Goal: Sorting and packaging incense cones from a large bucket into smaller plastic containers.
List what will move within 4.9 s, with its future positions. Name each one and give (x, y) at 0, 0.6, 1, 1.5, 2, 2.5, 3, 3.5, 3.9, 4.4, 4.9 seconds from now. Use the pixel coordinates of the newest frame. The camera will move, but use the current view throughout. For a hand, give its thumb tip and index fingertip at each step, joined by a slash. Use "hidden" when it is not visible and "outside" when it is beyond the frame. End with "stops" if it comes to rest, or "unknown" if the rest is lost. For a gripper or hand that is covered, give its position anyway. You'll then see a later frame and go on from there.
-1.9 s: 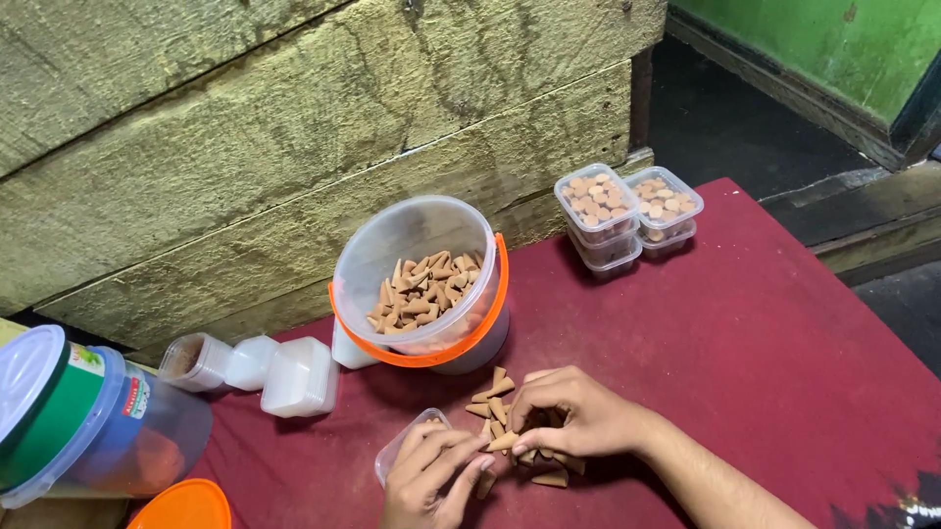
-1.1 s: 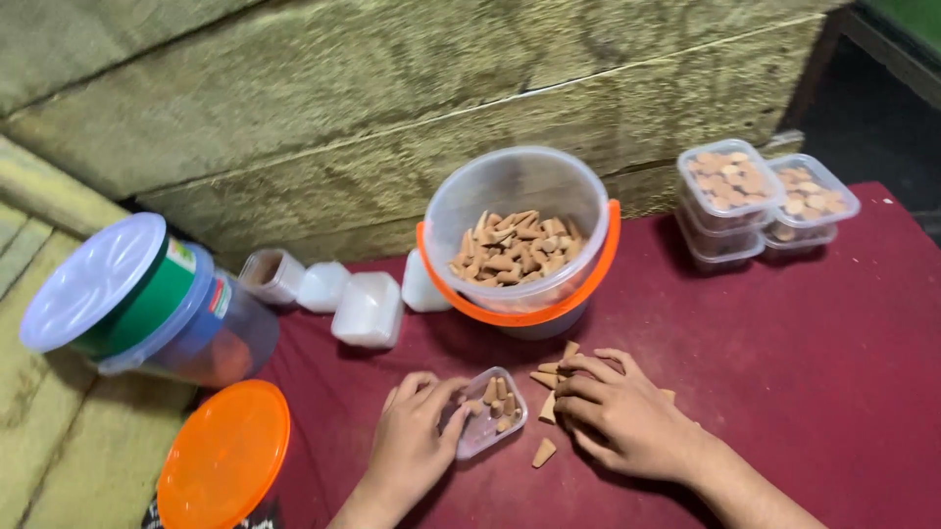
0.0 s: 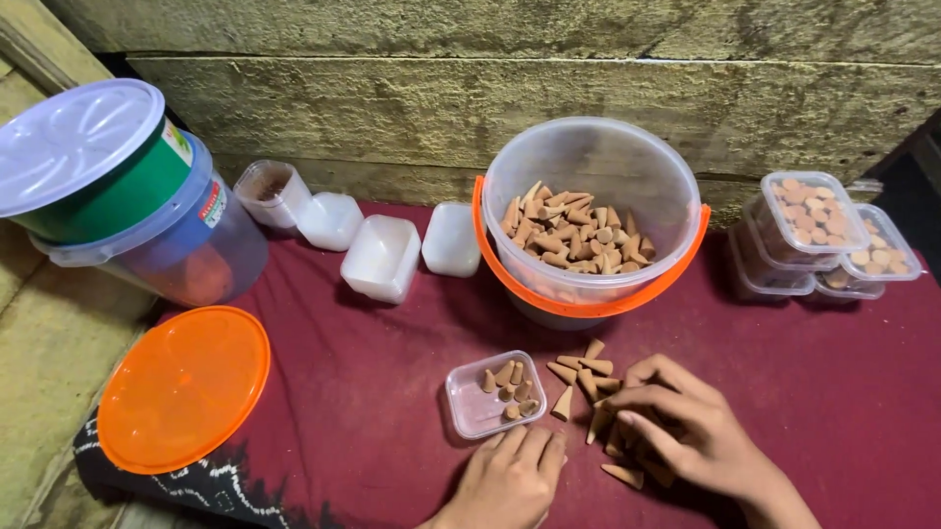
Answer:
brown incense cone: hidden (615, 379) (608, 385) (604, 401) (587, 472) (501, 394) (500, 398) hidden hidden hidden hidden
brown incense cone: hidden hidden hidden hidden hidden (608, 366) (608, 366) (601, 369) (623, 382) (511, 401) hidden
left hand: (544, 451)/(553, 441) (483, 404)/(490, 381) (475, 407)/(492, 388) (487, 388)/(497, 377) (602, 485)/(602, 458) (502, 395)/(499, 380) (504, 399)/(505, 384) (583, 396)/(576, 379) (604, 384)/(605, 373) (482, 423)/(483, 431) (482, 415)/(493, 419)
right hand: (626, 417)/(607, 404) (641, 410)/(618, 394) (630, 416)/(621, 399) (624, 419)/(619, 408) (606, 478)/(605, 469) (638, 378)/(633, 365) (619, 376)/(604, 359) (610, 386)/(607, 371) (619, 402)/(620, 370) (632, 381)/(626, 365) (619, 396)/(603, 378)

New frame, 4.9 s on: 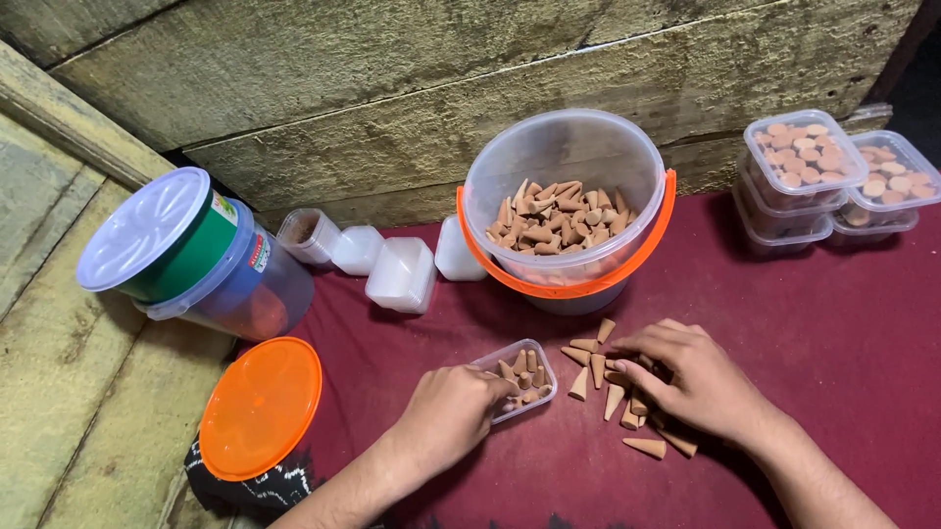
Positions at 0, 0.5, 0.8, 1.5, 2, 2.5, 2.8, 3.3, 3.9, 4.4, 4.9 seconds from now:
small clear plastic container: (512, 382) (512, 382) (512, 382) (512, 382) (512, 382) (501, 371) (496, 369) (492, 374) (516, 386) (528, 393) (532, 394)
pale incense cone: (613, 400) (615, 396) (616, 392) (498, 396) hidden hidden hidden hidden hidden hidden hidden
brown incense cone: hidden hidden hidden hidden (570, 342) (465, 355) (402, 356) (438, 378) (440, 372) (440, 372) hidden
left hand: (493, 400)/(505, 404) (620, 434)/(612, 406) (595, 437)/(610, 406) (482, 401)/(484, 398) (478, 402)/(487, 389) (473, 360)/(475, 347) (462, 350)/(470, 345) (458, 351)/(469, 339) (483, 367)/(481, 381) (499, 390)/(481, 402) (499, 394)/(483, 400)
right hand: (620, 368)/(606, 353) (622, 372)/(600, 349) (629, 376)/(638, 376) (628, 362)/(625, 353) (625, 355)/(621, 343) (568, 408)/(551, 384) (485, 398)/(474, 390) (517, 409)/(492, 405) (641, 354)/(597, 321) (565, 385)/(563, 373) (530, 427)/(532, 415)

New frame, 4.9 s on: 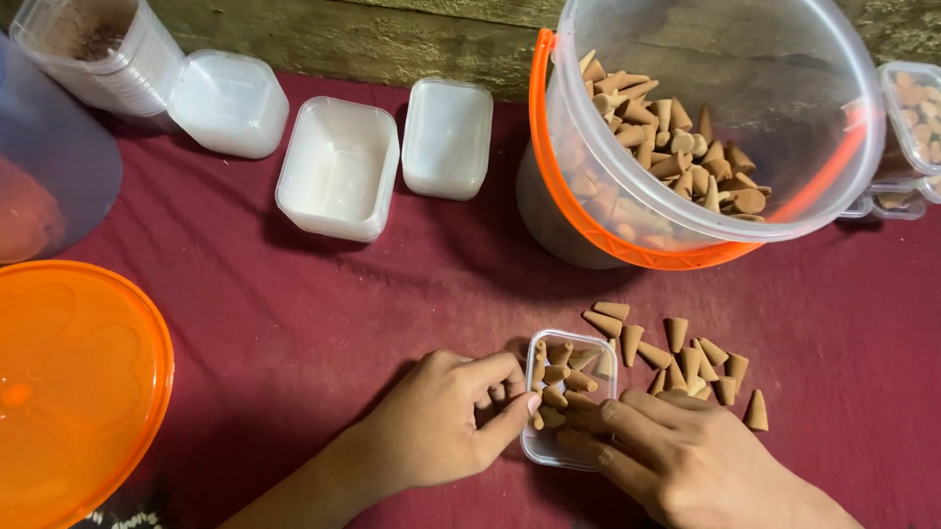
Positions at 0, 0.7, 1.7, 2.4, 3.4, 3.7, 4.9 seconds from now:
brown incense cone: (603, 323) (603, 323) (606, 325) (623, 427) (557, 455) (553, 450) (571, 445)
left hand: (531, 403)/(503, 411) (532, 402)/(504, 411) (534, 397)/(511, 408) (536, 402)/(516, 409) (530, 419)/(519, 388) (530, 410)/(518, 397) (540, 414)/(538, 391)
right hand: (589, 459)/(580, 434) (575, 451)/(563, 434) (617, 353)/(608, 319) (642, 453)/(623, 428) (591, 456)/(570, 449) (589, 455)/(562, 446) (673, 458)/(671, 434)

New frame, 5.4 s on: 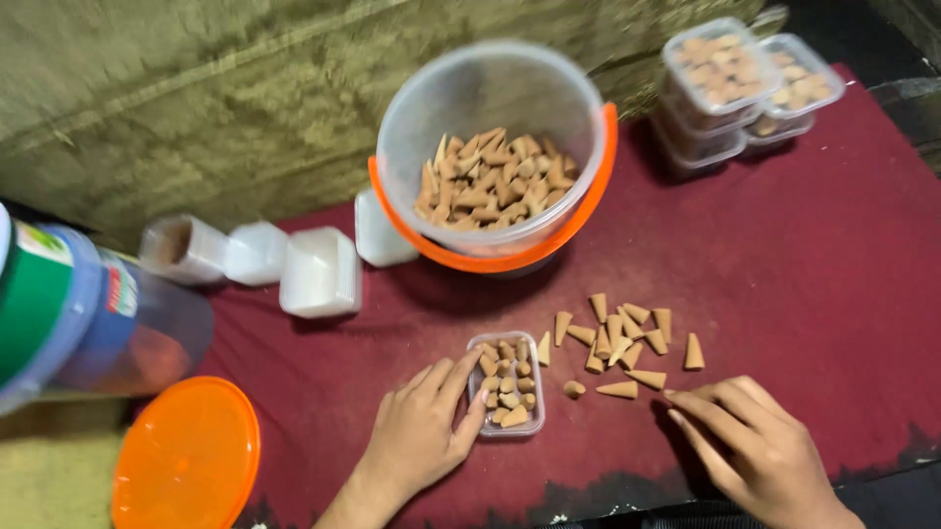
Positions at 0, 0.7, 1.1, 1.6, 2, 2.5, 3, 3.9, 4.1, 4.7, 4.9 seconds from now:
small clear plastic container: (504, 384) (512, 384) (508, 379) (505, 374) (506, 374) (511, 383) (555, 419) stops
long brown incense cone: (619, 389) (619, 397) (636, 400) (640, 410) (638, 412) (626, 421) (602, 452) (591, 452) (589, 449) (581, 446) (573, 448)
left hand: (483, 397)/(477, 351) (484, 394)/(496, 365) (481, 383)/(493, 358) (476, 366)/(483, 359) (476, 358)/(483, 352) (472, 389)/(483, 387) (523, 426)/(505, 403) (550, 464)/(566, 445) (550, 462)/(563, 434) (566, 470)/(546, 446) (562, 474)/(532, 460)
right hand: (670, 423)/(664, 393) (647, 406)/(642, 384) (646, 395)/(653, 389) (649, 404)/(651, 392) (650, 407)/(649, 393) (628, 421)/(631, 401) (598, 463)/(601, 450) (593, 466)/(593, 453) (592, 464)/(591, 453) (595, 463)/(588, 442) (604, 466)/(599, 445)

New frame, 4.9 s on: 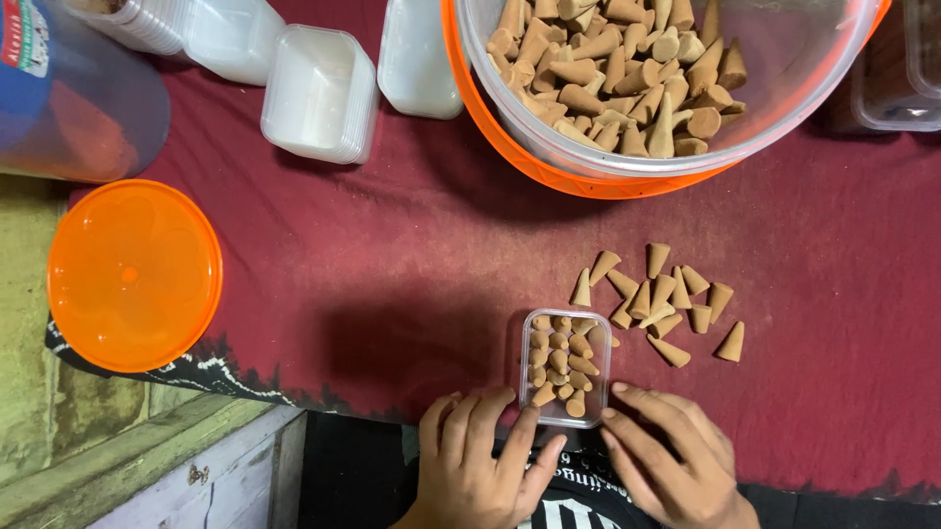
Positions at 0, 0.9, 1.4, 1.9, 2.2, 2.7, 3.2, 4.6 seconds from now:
left hand: (562, 437)/(530, 410) (541, 420)/(551, 406) (559, 440)/(539, 418) (560, 441)/(539, 408) (564, 443)/(540, 408) (564, 453)/(530, 408) (574, 464)/(546, 401) (572, 471)/(557, 403)
right hand: (603, 432)/(608, 413) (578, 444)/(595, 406) (578, 425)/(583, 398) (588, 427)/(577, 411) (583, 424)/(582, 402) (560, 419)/(558, 375) (571, 419)/(574, 384) (679, 394)/(681, 383)

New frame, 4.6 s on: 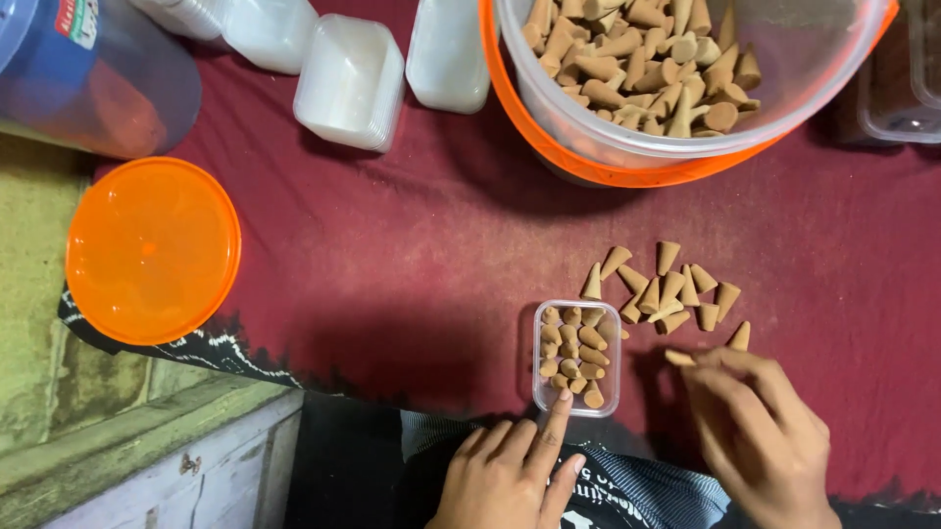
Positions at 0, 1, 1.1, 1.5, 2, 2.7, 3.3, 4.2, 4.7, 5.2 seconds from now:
brown incense cone: (679, 357) (543, 395) (543, 394) (556, 391) (556, 391) (556, 391) hidden hidden hidden hidden
pale incense cone: (666, 310) (666, 310) (666, 310) (666, 310) (668, 315) (644, 379) (610, 383) (562, 388) stops
left hand: (581, 458)/(569, 390) (580, 467)/(557, 431) (579, 464)/(555, 426) (561, 444)/(554, 389) (570, 447)/(556, 412) (563, 431)/(553, 405) (558, 430)/(545, 402) (552, 419)/(558, 383) (557, 411)/(562, 381) (546, 401)/(558, 381)
right hand: (690, 384)/(693, 372) (552, 435)/(536, 405) (562, 439)/(539, 399) (696, 347)/(688, 321) (652, 326)/(681, 309) (649, 396)/(618, 374) (572, 405)/(564, 387) (660, 365)/(668, 339) (658, 320)/(668, 308) (607, 407)/(616, 392)

